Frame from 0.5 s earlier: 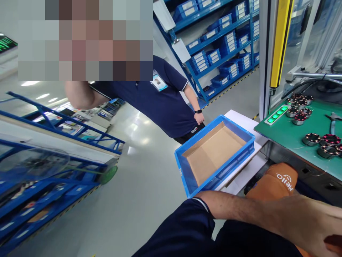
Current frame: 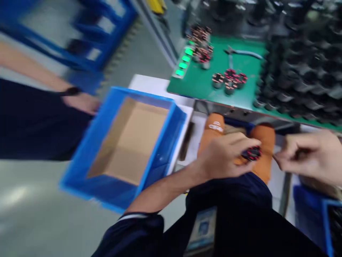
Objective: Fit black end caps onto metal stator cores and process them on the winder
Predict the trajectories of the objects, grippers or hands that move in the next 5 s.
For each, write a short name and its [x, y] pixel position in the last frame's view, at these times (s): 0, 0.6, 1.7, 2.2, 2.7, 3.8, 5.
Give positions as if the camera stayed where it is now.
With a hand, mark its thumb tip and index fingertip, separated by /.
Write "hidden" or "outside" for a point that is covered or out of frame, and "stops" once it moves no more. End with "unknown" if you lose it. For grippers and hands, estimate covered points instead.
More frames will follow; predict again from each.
metal stator with red windings: [251, 153] [258, 146] [222, 88] stops
metal stator with red windings: [204, 58] [204, 58] [204, 58] [204, 62] [229, 135] [262, 133] [270, 142]
left hand: [256, 157]/[263, 148] [256, 151]/[264, 141] [222, 94]/[213, 79] [206, 61]/[208, 64] [238, 147]/[236, 128] [239, 144]/[246, 145] [246, 141]/[242, 145]
right hand: [274, 155]/[296, 164] [273, 154]/[290, 155] [240, 173]/[243, 177] unknown

